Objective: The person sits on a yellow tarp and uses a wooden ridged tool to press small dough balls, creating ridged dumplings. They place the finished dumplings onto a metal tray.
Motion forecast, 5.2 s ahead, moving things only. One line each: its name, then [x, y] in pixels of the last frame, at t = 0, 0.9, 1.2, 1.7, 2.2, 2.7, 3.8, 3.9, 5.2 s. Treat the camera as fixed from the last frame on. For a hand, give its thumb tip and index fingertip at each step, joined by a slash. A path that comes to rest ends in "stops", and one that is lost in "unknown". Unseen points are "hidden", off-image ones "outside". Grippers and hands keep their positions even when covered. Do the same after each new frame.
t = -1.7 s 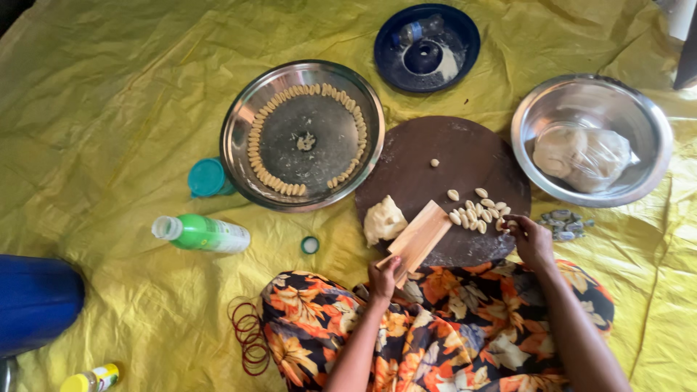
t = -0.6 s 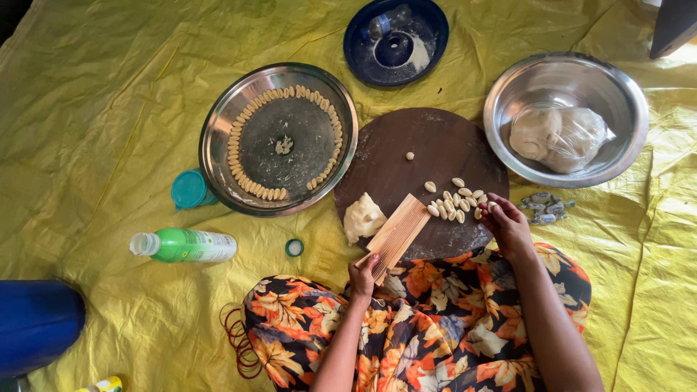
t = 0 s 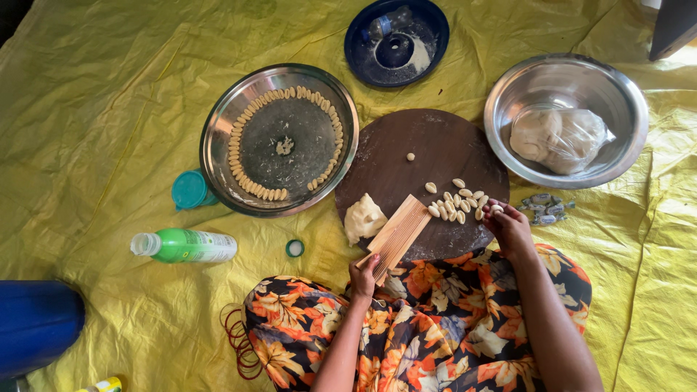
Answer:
right hand: [497, 210]/[491, 203] [495, 209]/[487, 200] [497, 204]/[487, 195] [496, 210]/[493, 202] [494, 206]/[490, 199] [493, 206]/[491, 197] [504, 205]/[504, 199] [504, 205]/[505, 199] [503, 204]/[499, 198]

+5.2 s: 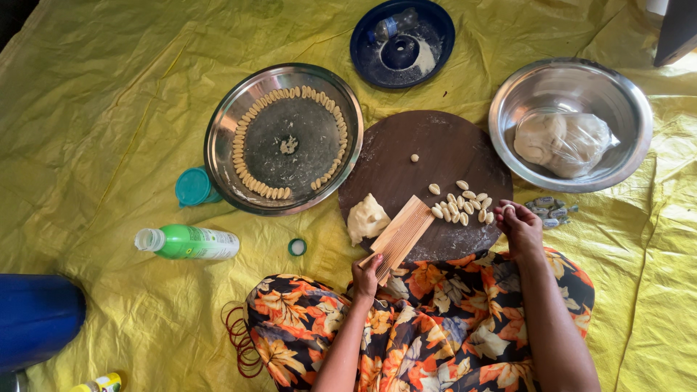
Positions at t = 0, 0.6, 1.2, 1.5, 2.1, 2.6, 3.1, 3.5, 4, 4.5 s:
small dough piece: [505, 210] [502, 211] [500, 208] [503, 209] [498, 209] [500, 213] [471, 237] [400, 244] stops
right hand: [507, 207]/[503, 201] [509, 205]/[499, 203] [501, 212]/[496, 200] [502, 211]/[496, 205] [505, 208]/[494, 203] [501, 209]/[496, 206] [453, 232]/[452, 226] [400, 245]/[405, 241] [391, 250]/[414, 257] [393, 247]/[419, 265]

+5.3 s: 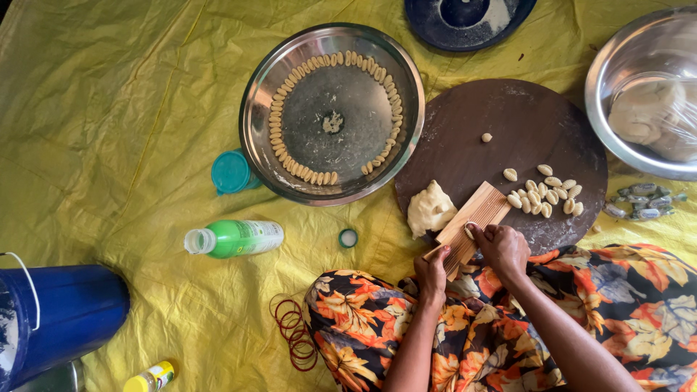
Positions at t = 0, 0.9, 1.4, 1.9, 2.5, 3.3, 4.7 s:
small dough piece: [470, 230] [480, 221] [479, 214] [479, 214] [481, 215] [481, 212] [503, 209]
right hand: [470, 227]/[491, 250] [482, 216]/[499, 230] [483, 204]/[494, 213] [511, 191]/[500, 204] [489, 209]/[479, 201] [481, 219]/[487, 208] [498, 215]/[502, 205]

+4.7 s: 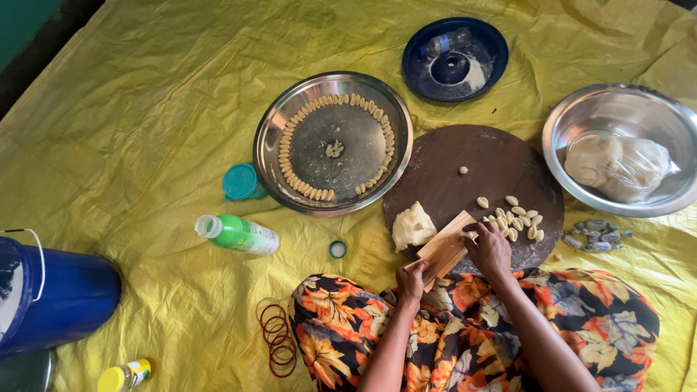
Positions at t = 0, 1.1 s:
small dough piece: [469, 235] [495, 200]
right hand: [465, 238]/[468, 231] [496, 204]/[500, 197]

